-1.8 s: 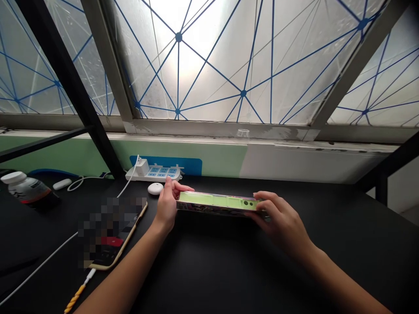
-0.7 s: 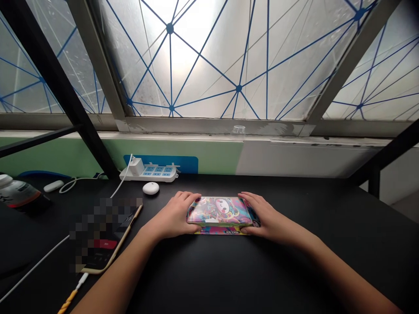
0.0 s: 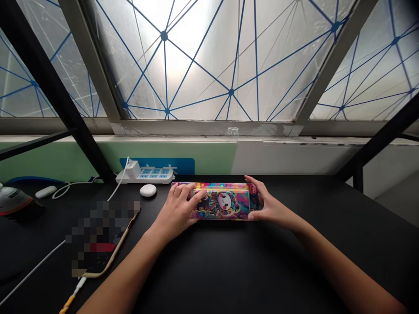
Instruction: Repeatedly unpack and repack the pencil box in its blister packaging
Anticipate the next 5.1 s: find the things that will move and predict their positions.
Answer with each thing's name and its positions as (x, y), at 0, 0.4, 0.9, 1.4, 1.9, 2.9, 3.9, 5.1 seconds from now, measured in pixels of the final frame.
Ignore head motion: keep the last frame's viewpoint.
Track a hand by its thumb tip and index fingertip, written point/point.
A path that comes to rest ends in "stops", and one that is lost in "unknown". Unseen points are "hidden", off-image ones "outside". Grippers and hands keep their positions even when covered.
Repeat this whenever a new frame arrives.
green cartoon pencil box: (219, 203) (219, 205) (215, 203) hidden hidden hidden (205, 207) (196, 198)
colorful cardboard backing card: (218, 187) (219, 187) (212, 195) (213, 205) (211, 205) (233, 204) (260, 205) (278, 206)
clear plastic blister tray: (219, 201) (219, 203) (215, 205) hidden hidden hidden (205, 203) (195, 199)
left hand: (196, 214)/(206, 191) (203, 203)/(197, 178) (195, 211)/(199, 202) (211, 226)/(210, 199) (209, 226)/(198, 194) (209, 225)/(200, 192) (210, 213)/(204, 195) (197, 199)/(195, 186)
right hand: (245, 213)/(245, 178) (244, 204)/(244, 184) (243, 210)/(237, 199) (228, 235)/(215, 210) (231, 243)/(217, 208) (202, 236)/(198, 203) (232, 218)/(224, 200) (251, 203)/(234, 191)

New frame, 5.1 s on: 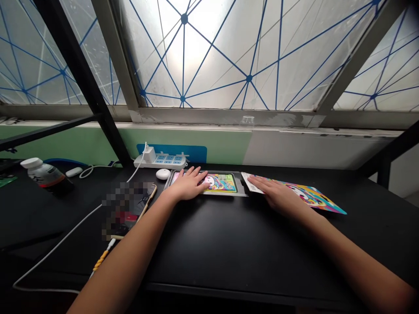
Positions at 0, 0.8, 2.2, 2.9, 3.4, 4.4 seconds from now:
green cartoon pencil box: (209, 183) (216, 183) (216, 184) (222, 183) (222, 183) (217, 184)
colorful cardboard backing card: (293, 194) (240, 224) (234, 221) (237, 217) (235, 216) (232, 218)
clear plastic blister tray: (208, 184) (215, 184) (215, 185) (220, 183) (221, 184) hidden
left hand: (211, 184)/(208, 173) (216, 185)/(213, 173) (221, 191)/(215, 175) (222, 191)/(221, 180) (221, 187)/(220, 182) (207, 180)/(205, 172)
right hand: (265, 190)/(247, 178) (194, 251)/(189, 225) (193, 237)/(188, 223) (194, 236)/(190, 225) (196, 225)/(197, 222) (233, 190)/(235, 175)

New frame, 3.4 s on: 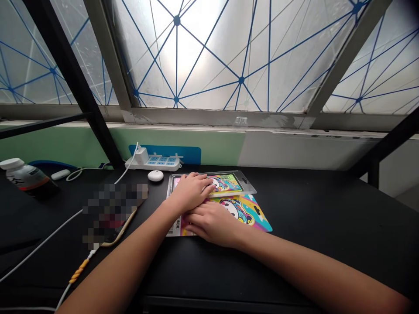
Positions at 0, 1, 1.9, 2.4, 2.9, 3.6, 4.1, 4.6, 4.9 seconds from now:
green cartoon pencil box: (215, 184) (210, 184) (217, 225) (218, 231) (220, 231) (218, 223) (218, 223) (206, 222) (206, 222)
left hand: (214, 187)/(214, 182) (199, 180)/(198, 172) (187, 242)/(178, 204) (188, 246)/(171, 199) (190, 244)/(172, 202) (180, 229)/(177, 226) (187, 236)/(176, 204) (186, 238)/(176, 200) (186, 236)/(179, 202)
right hand: (186, 227)/(188, 225) (226, 191)/(228, 175) (249, 266)/(239, 217) (252, 232)/(243, 216) (270, 206)/(256, 212) (256, 227)/(249, 218) (254, 213)/(253, 205) (211, 208)/(211, 210) (212, 202)/(213, 204)

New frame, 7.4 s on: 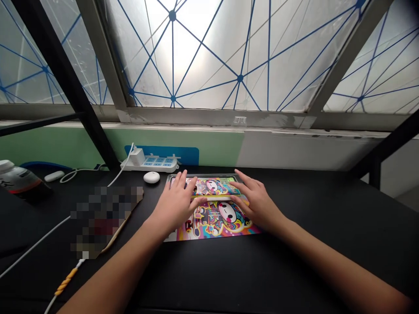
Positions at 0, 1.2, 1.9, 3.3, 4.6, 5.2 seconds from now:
green cartoon pencil box: (209, 187) (206, 181) (209, 189) (196, 203) (223, 210) (194, 208)
colorful cardboard backing card: (215, 220) (216, 228) (274, 200) (287, 206) (288, 211) (247, 211)
clear plastic blister tray: (208, 185) (200, 182) (203, 189) (193, 203) (222, 212) (188, 212)
left hand: (204, 196)/(195, 179) (213, 179)/(207, 169) (216, 187)/(215, 174) (225, 202)/(221, 187) (204, 171)/(208, 172) (175, 159)/(191, 165)
right hand: (232, 197)/(229, 186) (221, 215)/(223, 213) (261, 181)/(275, 194) (251, 189)/(255, 194) (260, 196)/(266, 201) (211, 200)/(217, 192)

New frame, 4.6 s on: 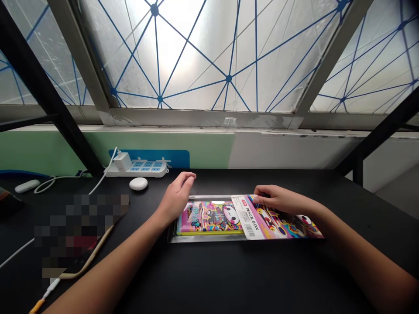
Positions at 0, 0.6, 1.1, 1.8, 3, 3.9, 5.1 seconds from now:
green cartoon pencil box: (213, 217) (182, 217) hidden hidden hidden (212, 200) (215, 202)
colorful cardboard backing card: (278, 217) (238, 219) (234, 218) (232, 211) (226, 208) (213, 208) (212, 183)
clear plastic blister tray: (213, 219) (176, 221) hidden hidden hidden (212, 196) (213, 200)
left hand: (192, 176)/(197, 176) (161, 165)/(179, 170) (183, 198)/(192, 177) (187, 190)/(186, 178) (181, 168)/(193, 180) (194, 180)/(194, 185) (213, 215)/(217, 181)
right hand: (251, 200)/(257, 204) (201, 207)/(207, 197) (235, 198)/(236, 195) (243, 190)/(246, 197) (243, 192)/(253, 191) (236, 210)/(239, 212) (232, 217)/(231, 186)

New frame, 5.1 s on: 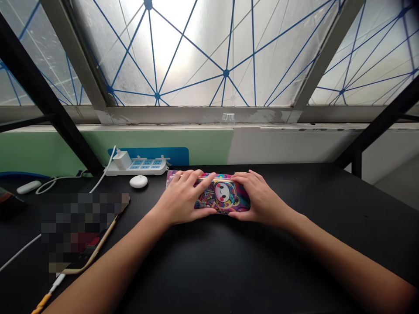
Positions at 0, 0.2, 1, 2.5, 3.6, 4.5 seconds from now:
green cartoon pencil box: (213, 196) (211, 193) hidden hidden hidden (169, 193)
colorful cardboard backing card: (211, 178) (210, 174) (217, 196) (216, 197) (236, 196) (245, 189)
clear plastic blister tray: (212, 194) (210, 191) hidden hidden hidden (164, 194)
left hand: (213, 209)/(216, 176) (204, 195)/(201, 168) (210, 210)/(204, 199) (201, 221)/(206, 182) (199, 221)/(202, 182) (210, 207)/(204, 181)
right hand: (231, 211)/(229, 181) (232, 212)/(232, 181) (230, 208)/(222, 197) (207, 228)/(200, 194) (226, 226)/(212, 193) (206, 206)/(201, 185)

